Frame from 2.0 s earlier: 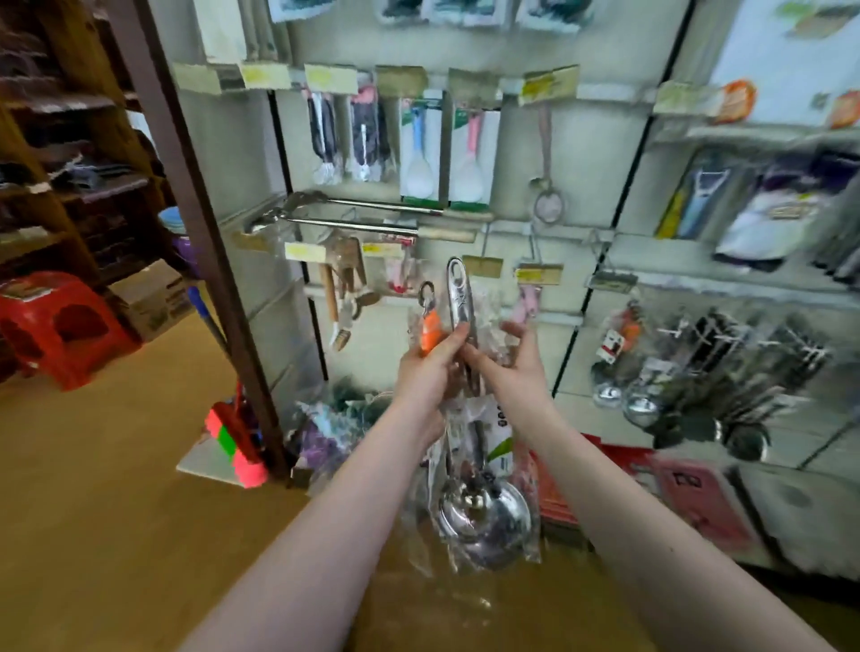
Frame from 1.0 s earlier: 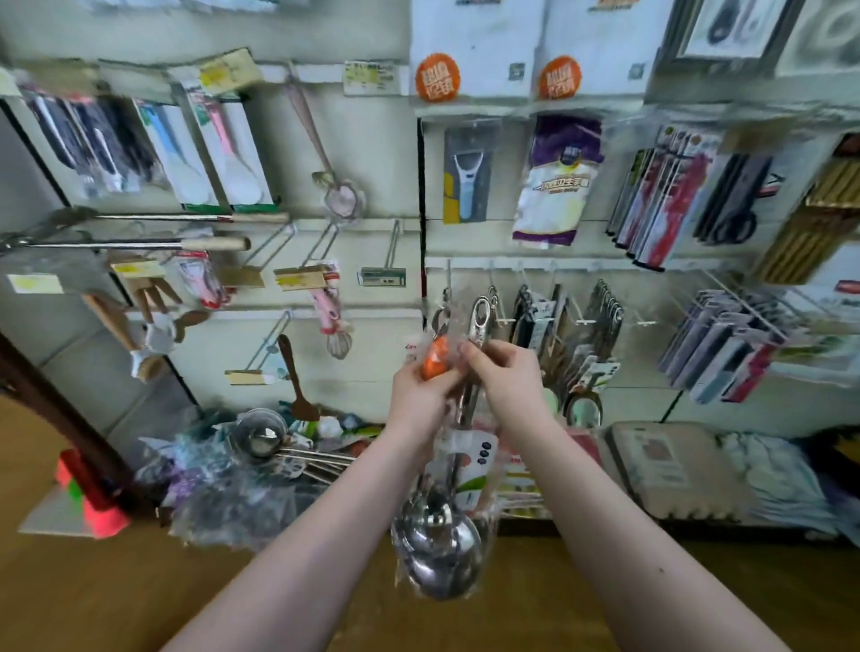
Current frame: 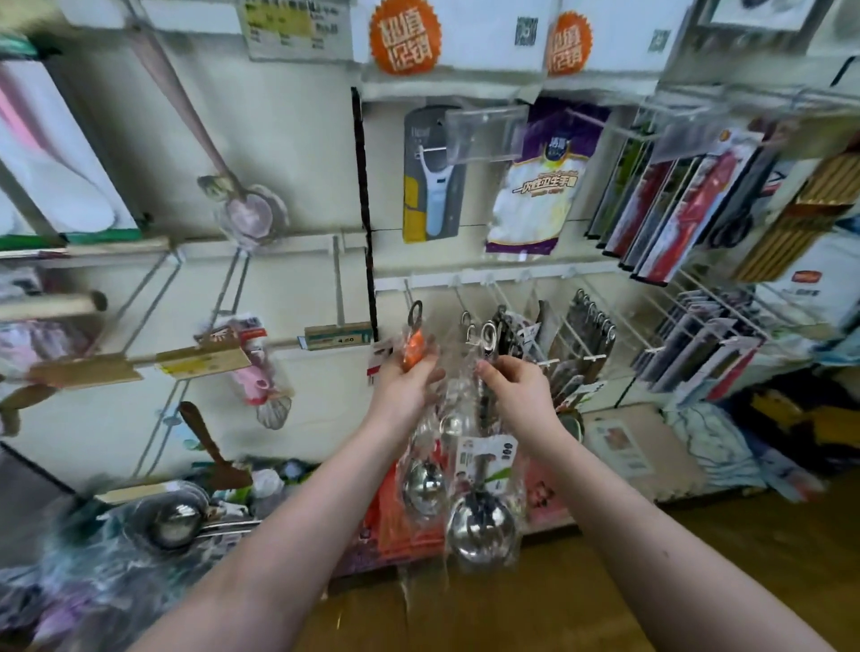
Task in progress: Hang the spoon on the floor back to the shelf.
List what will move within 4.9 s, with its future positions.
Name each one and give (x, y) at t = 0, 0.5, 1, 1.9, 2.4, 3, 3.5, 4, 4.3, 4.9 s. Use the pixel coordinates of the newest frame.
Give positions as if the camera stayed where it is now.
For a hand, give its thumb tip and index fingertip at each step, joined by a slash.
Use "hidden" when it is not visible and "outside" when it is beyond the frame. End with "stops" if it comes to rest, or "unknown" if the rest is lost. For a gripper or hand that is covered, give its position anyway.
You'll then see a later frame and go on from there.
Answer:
large all-steel ladle in plastic wrap: (484, 454) (484, 460) (497, 470) (499, 453) (490, 423) (480, 391) (478, 386) (481, 386) (481, 390) hidden
orange-handled ladle in plastic wrap: (421, 417) (436, 427) (452, 439) (460, 421) (463, 407) (466, 392) (466, 397) (468, 403) (467, 437) (437, 472)
left hand: (437, 346)/(444, 336) (459, 365)/(463, 364) (477, 384)/(480, 387) (486, 380)/(479, 382) unknown
right hand: (478, 359)/(473, 377) (466, 377)/(464, 391) (485, 397)/(479, 408) (489, 391)/(484, 399) unknown

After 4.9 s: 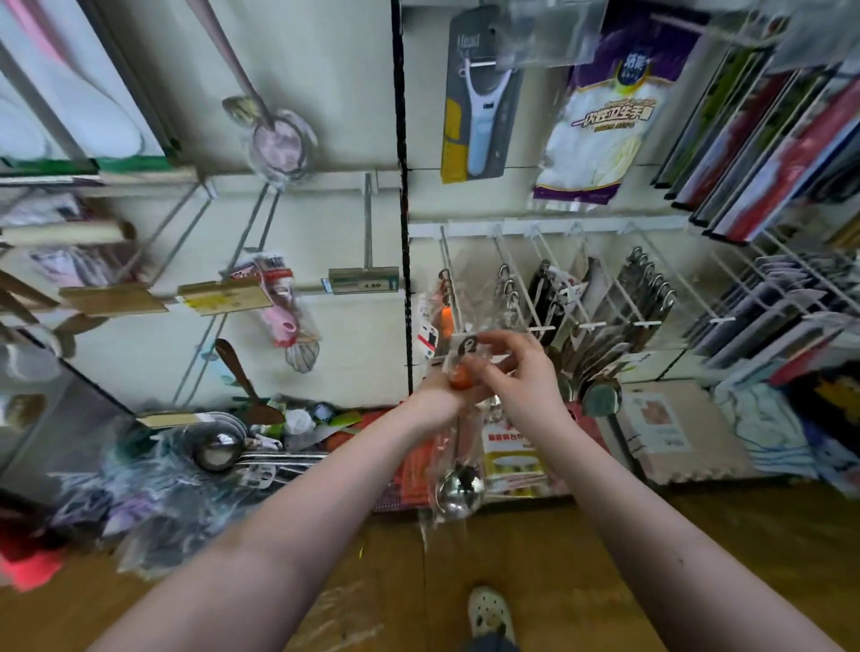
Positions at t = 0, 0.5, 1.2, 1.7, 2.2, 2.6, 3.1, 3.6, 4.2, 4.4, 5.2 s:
orange-handled ladle in plastic wrap: (461, 430) (438, 438) (436, 414) (444, 392) (447, 384) (447, 364) (452, 329) (451, 326) (414, 372) hidden hidden
left hand: (498, 384)/(495, 374) (475, 394)/(456, 371) (450, 370)/(456, 376) (453, 359)/(456, 362) (451, 361)/(453, 368) (447, 349)/(452, 355) (444, 323)/(444, 332) (428, 338)/(423, 331) (186, 503)/(190, 492) outside outside
right hand: (464, 352)/(473, 333) (444, 368)/(464, 357) (455, 364)/(462, 361) (454, 351)/(466, 350) (450, 352)/(461, 350) (457, 345)/(461, 331) (457, 311)/(450, 303) (465, 330)/(466, 309) (232, 477)/(226, 465) (24, 626)/(8, 617) outside

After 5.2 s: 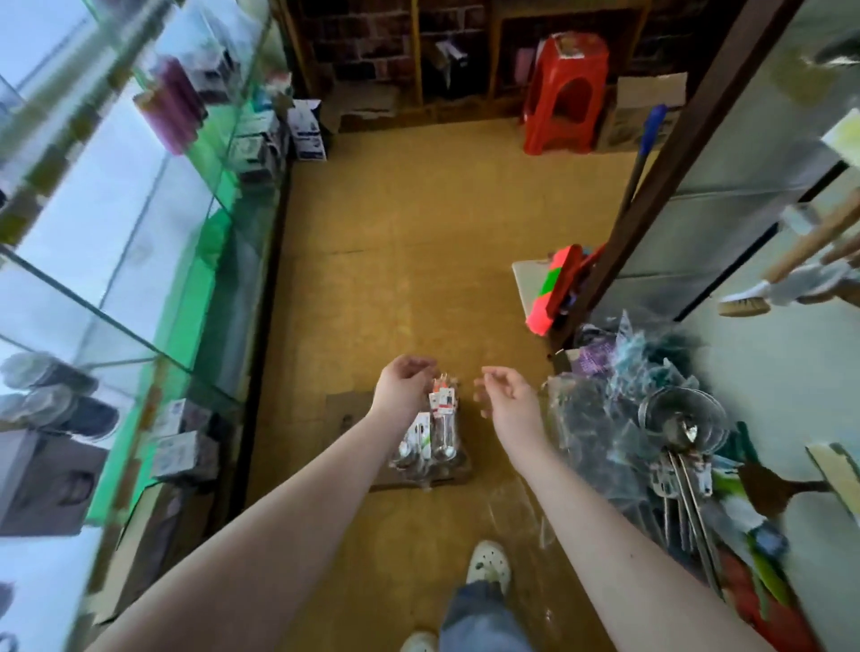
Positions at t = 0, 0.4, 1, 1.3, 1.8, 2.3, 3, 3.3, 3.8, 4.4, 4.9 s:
orange-handled ladle in plastic wrap: (445, 417) (445, 417) (445, 417) (444, 421) (447, 416) (440, 405) (458, 317) (518, 271) (650, 266) (818, 558) outside
orange-handled ladle in plastic wrap: (399, 416) (399, 416) (399, 416) (399, 420) (401, 420) (393, 413) (399, 334) (460, 287) (591, 258) (729, 466) outside
left hand: (428, 372)/(433, 368) (400, 362)/(402, 360) (402, 411)/(396, 405) (406, 414)/(385, 410) (401, 413)/(401, 413) (396, 392)/(398, 399) (407, 292)/(410, 308) (476, 239)/(476, 257) (646, 276)/(639, 236) (838, 547)/(849, 480) outside
right hand: (486, 373)/(479, 370) (456, 368)/(452, 371) (448, 411)/(449, 405) (436, 414)/(457, 403) (446, 410)/(449, 404) (436, 387)/(437, 389) (454, 291)/(452, 297) (516, 237)/(522, 241) (670, 217)/(664, 225) outside unknown

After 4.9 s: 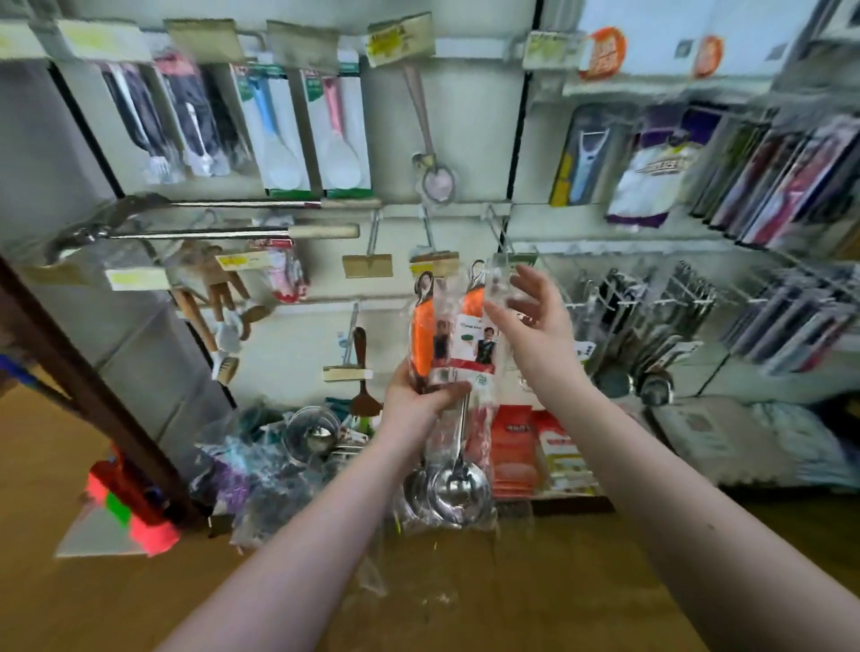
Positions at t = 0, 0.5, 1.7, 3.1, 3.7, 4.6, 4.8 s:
orange-handled ladle in plastic wrap: (465, 397) (628, 368) (571, 339) (559, 370) (564, 359) (553, 341) (552, 333)
orange-handled ladle in plastic wrap: (423, 399) (574, 370) (535, 346) (510, 351) (509, 351) (511, 337) (513, 336)
left hand: (470, 385)/(446, 362) (624, 364)/(596, 340) (571, 343)/(558, 332) (520, 337)/(522, 332) (519, 334)/(519, 332) (523, 322)/(515, 326) (524, 320)/(516, 324)
right hand: (485, 295)/(515, 262) (651, 286)/(637, 286) (585, 286)/(584, 284) (560, 339)/(554, 336) (560, 328)/(555, 331) (554, 318)/(554, 315) (546, 317)/(552, 312)

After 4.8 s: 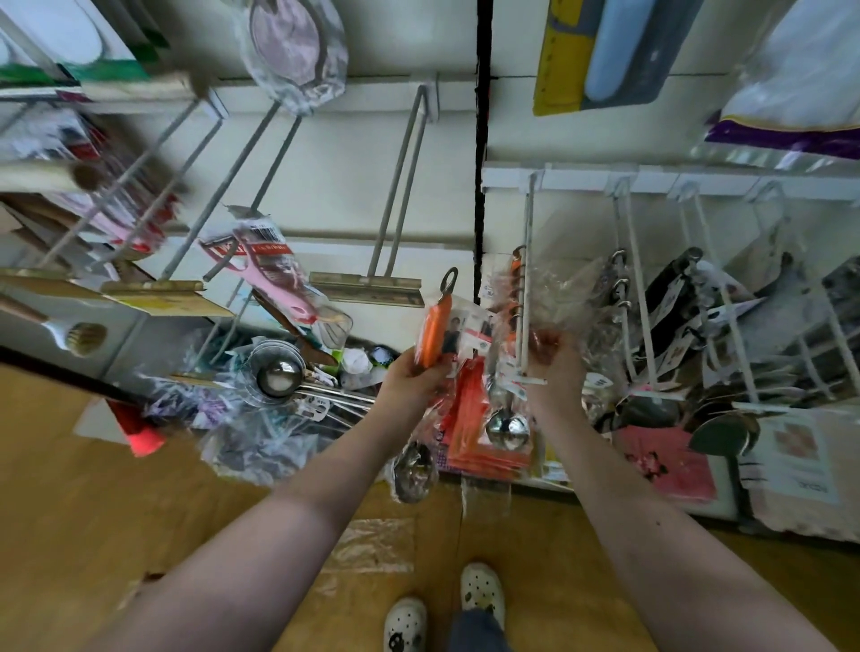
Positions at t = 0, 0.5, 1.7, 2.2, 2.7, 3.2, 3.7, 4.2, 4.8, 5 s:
orange-handled ladle in plastic wrap: (511, 380) (510, 361) hidden hidden hidden hidden hidden hidden hidden hidden
orange-handled ladle in plastic wrap: (423, 386) (420, 410) (296, 601) (348, 545) (428, 493) (478, 472) (494, 448) (509, 446) (511, 397) (512, 383)
left hand: (448, 363)/(446, 355) (451, 390)/(453, 376) (344, 632)/(377, 556) (397, 561)/(420, 485) (449, 504)/(438, 440) (468, 442)/(458, 427) (487, 411)/(483, 395) (506, 375)/(508, 372) (505, 344)/(508, 346) (505, 335)/(507, 335)
right hand: (512, 342)/(527, 335) (523, 359)/(544, 338) (264, 585)/(320, 511) (331, 511)/(359, 482) (435, 443)/(443, 419) (478, 422)/(487, 411) (491, 401)/(500, 397) (503, 399)/(521, 399) (513, 351)/(530, 354) (514, 352)/(537, 355)

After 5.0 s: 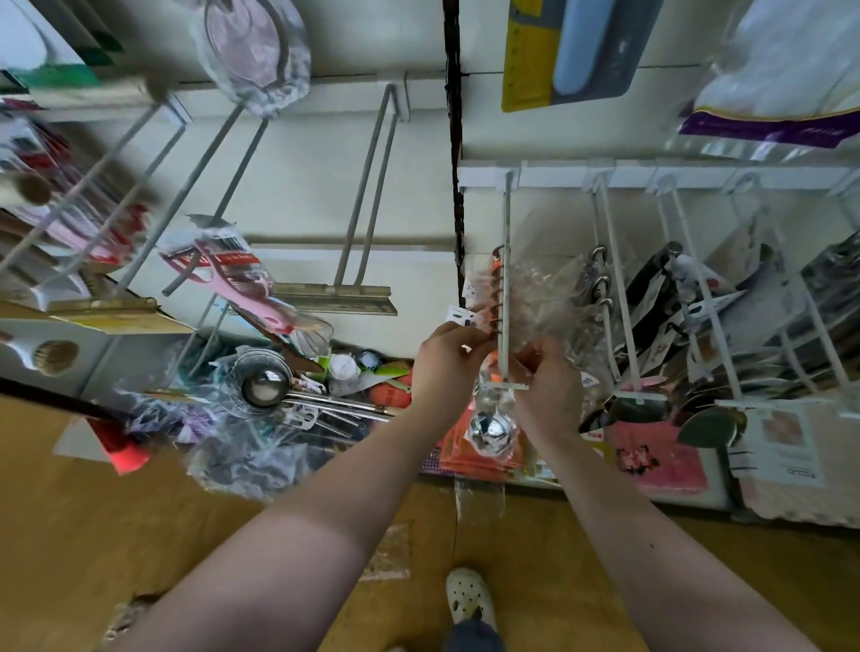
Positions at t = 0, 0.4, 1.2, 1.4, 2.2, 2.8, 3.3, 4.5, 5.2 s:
orange-handled ladle in plastic wrap: (496, 387) (492, 380) (461, 416) (461, 416) hidden hidden hidden hidden hidden
left hand: (487, 338)/(489, 339) (487, 348)/(486, 336) (141, 594)/(126, 570) outside outside outside outside outside outside
right hand: (496, 356)/(521, 358) (502, 366)/(514, 355) (219, 542)/(252, 493) outside outside outside outside/(142, 649) outside outside

